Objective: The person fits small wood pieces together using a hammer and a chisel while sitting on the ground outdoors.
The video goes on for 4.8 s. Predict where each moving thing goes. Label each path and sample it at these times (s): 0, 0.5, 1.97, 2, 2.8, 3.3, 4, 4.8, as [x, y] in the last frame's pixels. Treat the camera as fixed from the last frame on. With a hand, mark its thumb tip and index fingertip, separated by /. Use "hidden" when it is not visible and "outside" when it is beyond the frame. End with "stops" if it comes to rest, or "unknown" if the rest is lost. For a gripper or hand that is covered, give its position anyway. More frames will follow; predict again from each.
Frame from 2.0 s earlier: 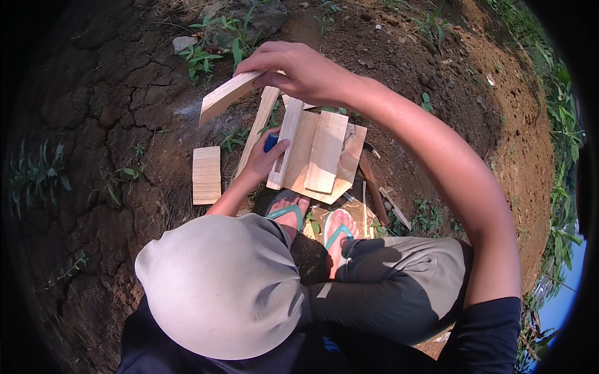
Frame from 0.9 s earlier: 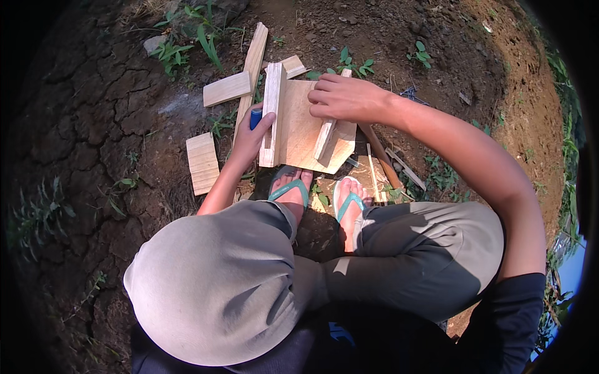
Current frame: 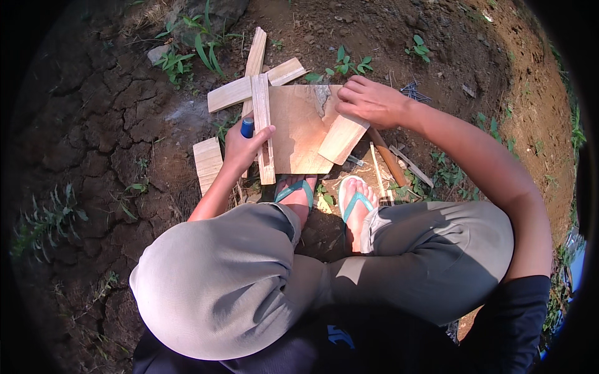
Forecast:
blue-handled chisel: [247, 130] [156, 170] [234, 102] [235, 100] [274, 86] [131, 165] [184, 127] [263, 99]
wooden board with slotted side piece: [295, 129] [197, 157] stops
flat wooden plank: [345, 131] [332, 134] [318, 146] [318, 145] [305, 133] stops
left hand: [272, 129]/[260, 115] [172, 163]/[170, 167] [254, 86]/[258, 90] [254, 85]/[257, 90] [286, 83]/[288, 90] [139, 147]/[138, 147] [249, 298]/[245, 300] [180, 193]/[172, 191]
right hand: [360, 112]/[341, 105] [353, 120]/[329, 109] [331, 150]/[294, 141] [333, 150]/[296, 139] [318, 135]/[292, 131] [252, 133]/[211, 109] [182, 138]/[177, 138] [254, 112]/[250, 107]

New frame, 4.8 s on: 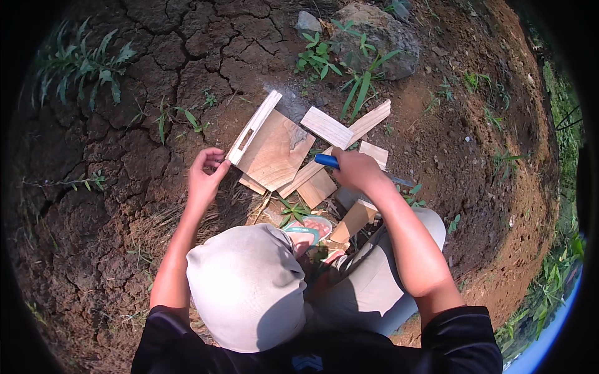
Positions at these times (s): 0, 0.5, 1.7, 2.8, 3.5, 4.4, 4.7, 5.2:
blue-handled chisel: [354, 168] [374, 187] [340, 141] [354, 188] [366, 171] [371, 168] [406, 165] [408, 175]
wooden board with slotted side piece: [271, 147] [278, 142] [377, 146] [387, 183] [315, 171] [286, 180] [294, 180] [411, 216]
left hand: [228, 163]/[220, 151] [248, 133]/[252, 108] [214, 118]/[214, 110] [312, 101]/[308, 119] [248, 128]/[236, 136] [211, 162]/[207, 167] [214, 142]/[210, 140] [309, 161]/[316, 148]
right hand: [342, 171]/[339, 160] [360, 186]/[359, 173] [319, 144]/[312, 124] [331, 201]/[326, 195] [358, 170]/[353, 154] [363, 168]/[358, 150] [398, 155]/[399, 138] [402, 168]/[403, 155]

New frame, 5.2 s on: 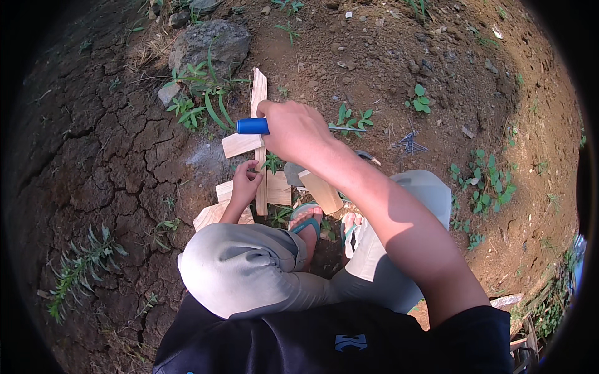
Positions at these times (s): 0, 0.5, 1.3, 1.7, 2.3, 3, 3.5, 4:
blue-handled chisel: [292, 127] [292, 187] [295, 187] [315, 184] [315, 197] [320, 195] [322, 198] [324, 207]
short rectangular wood block: [241, 143] [241, 143] [241, 143] [241, 135] [242, 123] [269, 64] stops
long narrow wood strip: [260, 142] [256, 139] [264, 115] [338, 15] [310, 56] stops
small ridged wood offcut: [289, 123] [289, 123] [289, 123] [289, 123] [289, 123] [289, 123] [292, 114] [273, 47]
left hand: [261, 174]/[256, 160] [268, 171]/[253, 160] [264, 145]/[257, 128] [304, 57]/[297, 34] [252, 139]/[237, 121] [289, 102]/[281, 81] [290, 130]/[282, 103] [257, 152]/[253, 143]
right hand: [276, 132]/[269, 120] [278, 204]/[272, 196] [286, 210]/[272, 186] [298, 212]/[284, 181] [297, 210]/[289, 193] [299, 210]/[295, 193] [296, 218]/[295, 194] [310, 218]/[299, 203]

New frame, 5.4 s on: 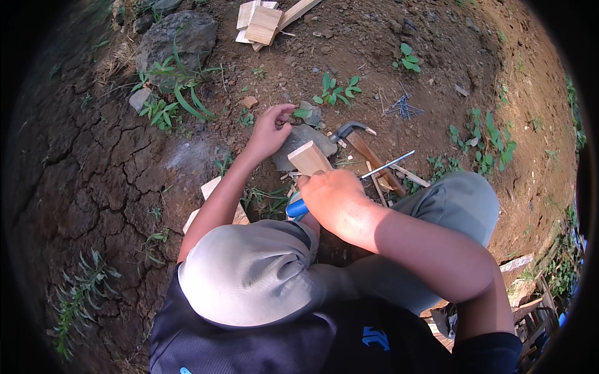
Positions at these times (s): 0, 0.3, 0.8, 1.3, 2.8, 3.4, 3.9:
blue-handled chisel: [343, 185] [354, 186] [364, 196] [340, 167] [333, 193] [345, 189] [354, 195]
flat wooden plank: [311, 161] [311, 161] [311, 161] [304, 164] [354, 195] [364, 188] hidden
small grey stone: [310, 114] [310, 115] [300, 108] [232, 58] stops
flat grey rock: [301, 145] [301, 145] [301, 145] [301, 145] [281, 153] [274, 75] [290, 66]
left hand: [290, 125]/[292, 106] [309, 125]/[309, 102] [299, 116]/[295, 104] [266, 127]/[271, 107] [268, 178]/[265, 132] [266, 99]/[252, 57] [278, 90]/[284, 46]
right hand: [322, 207]/[314, 188] [334, 198]/[325, 183] [348, 212]/[330, 187] [319, 177]/[316, 144] [323, 223]/[316, 213] [333, 213]/[328, 205] [337, 213]/[334, 205]

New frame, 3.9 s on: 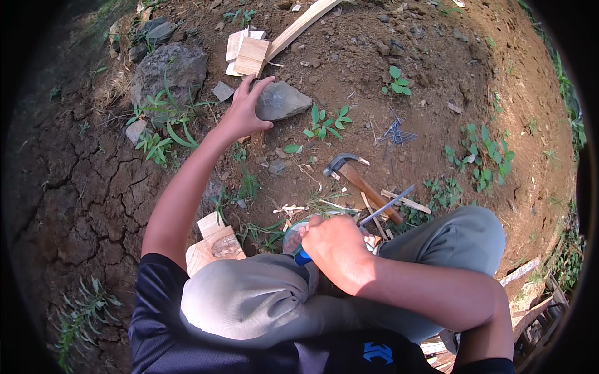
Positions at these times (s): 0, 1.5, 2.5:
blue-handled chisel: [348, 229] [352, 188] [375, 214]
flat wooden plank: hidden [246, 183] [272, 156]
left hand: [269, 123]/[273, 77] [181, 281]/[182, 270] [211, 175]/[272, 79]
right hand: [331, 248]/[328, 240] [328, 190]/[305, 164] [326, 201]/[319, 153]

